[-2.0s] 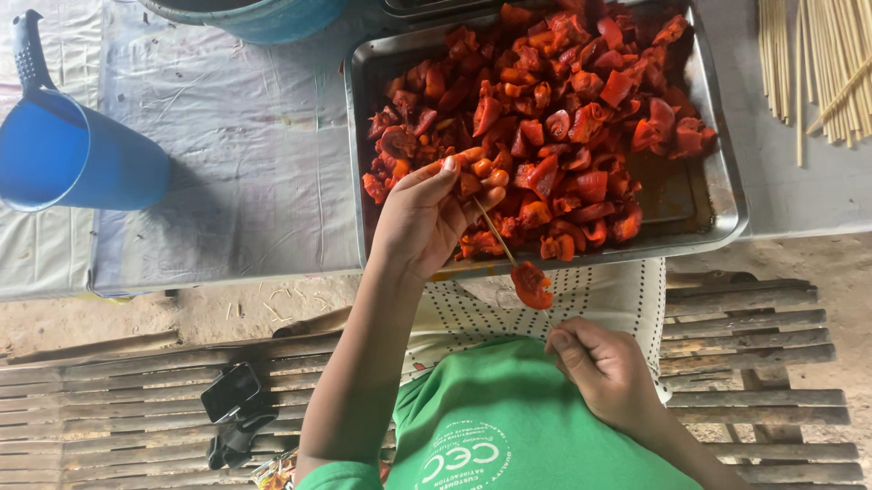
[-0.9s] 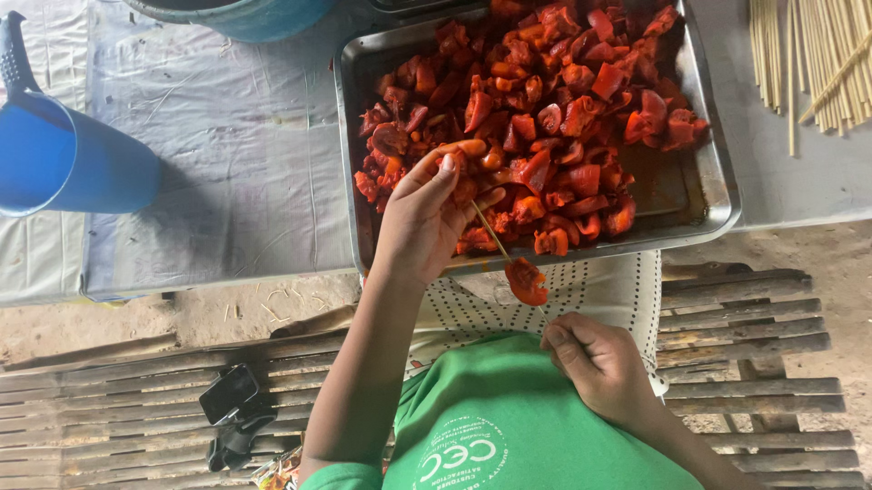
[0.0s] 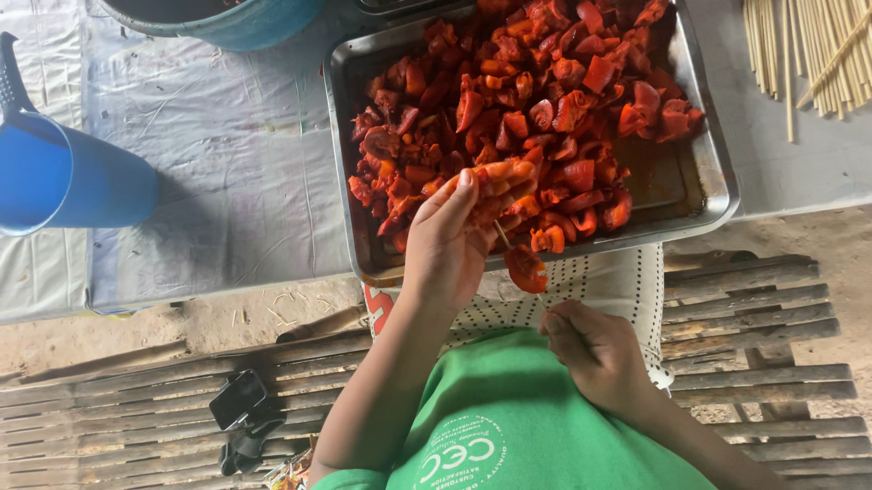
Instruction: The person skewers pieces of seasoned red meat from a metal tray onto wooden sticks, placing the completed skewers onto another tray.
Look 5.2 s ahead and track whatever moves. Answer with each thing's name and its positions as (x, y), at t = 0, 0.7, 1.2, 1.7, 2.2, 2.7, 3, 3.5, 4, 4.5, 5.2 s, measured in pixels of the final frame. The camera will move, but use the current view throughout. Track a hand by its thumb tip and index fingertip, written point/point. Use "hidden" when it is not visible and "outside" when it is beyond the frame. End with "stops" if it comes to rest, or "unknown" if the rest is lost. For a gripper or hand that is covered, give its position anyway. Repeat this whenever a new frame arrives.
wooden skewer with red meat: (516, 257) (533, 221) (621, 204) (589, 217) (581, 214) (524, 241) (507, 252) (496, 260) (501, 258) (507, 257) (515, 249)
red seasoned meat chunk: (488, 204) (523, 199) (618, 182) (582, 195) (576, 193) (511, 221) (491, 234) (479, 246) (487, 242) (494, 240) (502, 235)
red seasoned meat chunk: hidden hidden hidden hidden (394, 234) (395, 209) (415, 201) (420, 170) (440, 175) (456, 187) (475, 192)
left hand: (465, 173)/(505, 165) (460, 204)/(463, 184) (449, 193)/(432, 207) (403, 243)/(383, 223) (400, 235)/(375, 228) (371, 211)/(386, 182) (404, 184)/(423, 170) (396, 147)/(444, 136) (410, 158)/(451, 159) (434, 183)/(469, 183) (442, 201)/(476, 180)
right hand: (551, 323)/(546, 335) (564, 306)/(548, 314) (642, 291)/(621, 299) (619, 298)/(603, 305) (609, 297)/(592, 307) (567, 311)/(556, 323) (555, 321)/(548, 331) (550, 331)/(543, 343) (548, 327)/(540, 339) (552, 323)/(545, 334) (558, 317)/(551, 319)

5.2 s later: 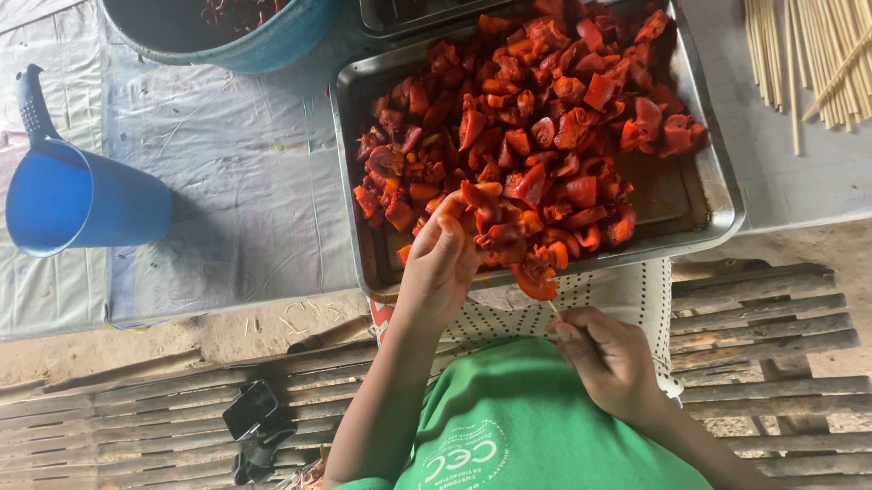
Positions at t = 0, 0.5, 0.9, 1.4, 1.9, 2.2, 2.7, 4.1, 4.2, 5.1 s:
red seasoned meat chunk: (477, 206) (467, 215) (472, 211) (479, 202) (473, 198) (472, 204) (476, 204) (460, 219) (463, 218) (474, 211)
left hand: (444, 215)/(478, 193) (468, 200)/(472, 191) (465, 203)/(485, 178) (459, 206)/(489, 188) (469, 195)/(491, 181) (475, 202)/(495, 196) (456, 218)/(481, 194) (454, 220)/(471, 206) (454, 221)/(475, 207) (486, 246)/(478, 208)
right hand: (563, 329)/(556, 331) (562, 328)/(555, 322) (564, 320)/(559, 314) (574, 317)/(560, 336) (567, 313)/(552, 325) (562, 315)/(552, 324) (577, 311)/(560, 330) (559, 325)/(554, 323) (559, 324)/(556, 320) (567, 323)/(564, 319)

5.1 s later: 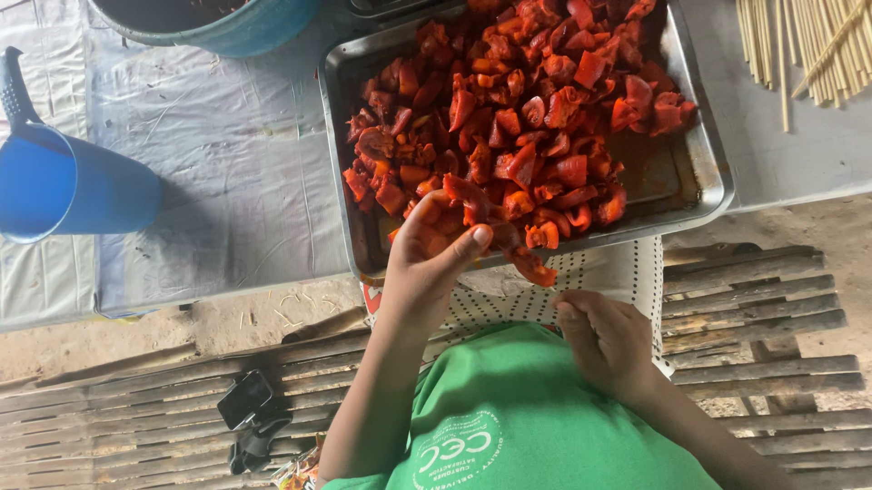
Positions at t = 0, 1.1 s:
left hand: (481, 232)/(472, 194) (465, 212)/(481, 188)
right hand: (562, 310)/(559, 305) (557, 310)/(545, 332)

